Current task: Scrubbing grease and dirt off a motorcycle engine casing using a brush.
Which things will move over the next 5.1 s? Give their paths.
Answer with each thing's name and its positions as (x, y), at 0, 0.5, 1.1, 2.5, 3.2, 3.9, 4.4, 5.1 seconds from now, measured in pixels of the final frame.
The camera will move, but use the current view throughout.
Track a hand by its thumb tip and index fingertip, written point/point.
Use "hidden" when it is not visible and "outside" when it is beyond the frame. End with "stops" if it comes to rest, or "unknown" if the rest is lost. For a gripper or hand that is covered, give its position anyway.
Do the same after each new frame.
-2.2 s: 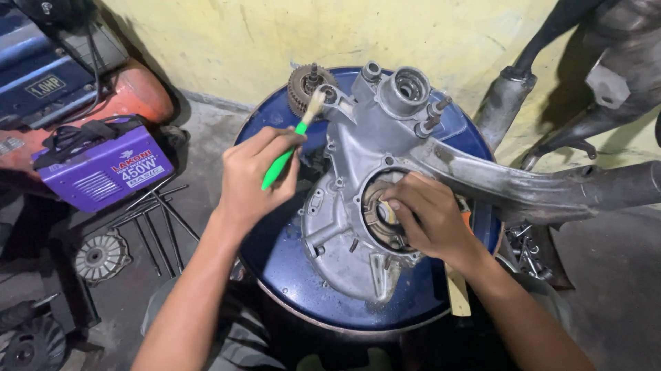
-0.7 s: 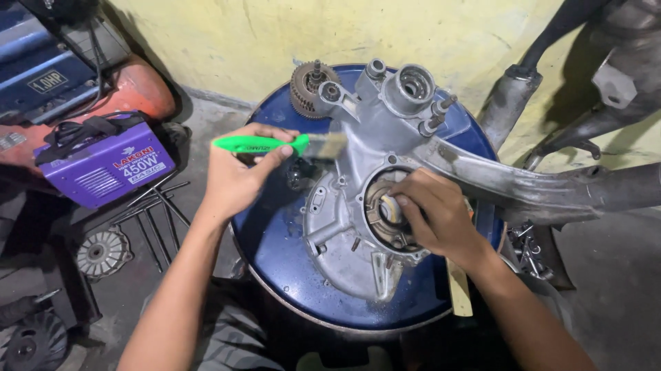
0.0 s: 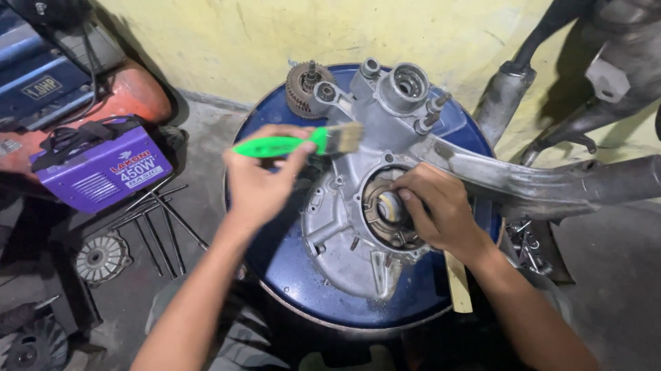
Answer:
green-handled paintbrush: (299, 143) (292, 171) (305, 181) (289, 160) (277, 124) (254, 112) (272, 124) (253, 119)
left hand: (313, 144)/(309, 141) (298, 167)/(299, 166) (310, 186)/(311, 183) (296, 168)/(297, 158) (286, 125)/(283, 117) (265, 115)/(263, 106) (282, 128)/(279, 117) (261, 120)/(258, 112)

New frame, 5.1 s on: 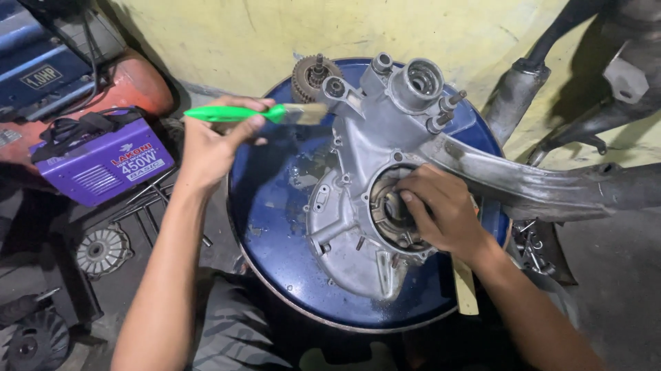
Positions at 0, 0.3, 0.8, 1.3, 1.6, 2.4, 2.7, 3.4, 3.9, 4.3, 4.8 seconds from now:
green-handled paintbrush: (258, 114) (264, 107) (225, 107) (289, 152) (304, 191) (279, 137) (265, 126) (284, 137) (272, 136) (277, 151) (278, 157)
left hand: (267, 116)/(263, 107) (270, 109)/(266, 99) (244, 105)/(242, 97) (297, 154)/(296, 151) (310, 193)/(313, 195) (285, 138)/(282, 128) (274, 126)/(270, 115) (289, 143)/(288, 133) (279, 142)/(277, 131) (283, 158)/(284, 148) (285, 163)/(290, 153)
right hand: (404, 188)/(394, 189) (407, 189)/(396, 190) (413, 184)/(398, 183) (424, 179)/(412, 176) (425, 178)/(412, 175) (411, 182)/(400, 182) stops

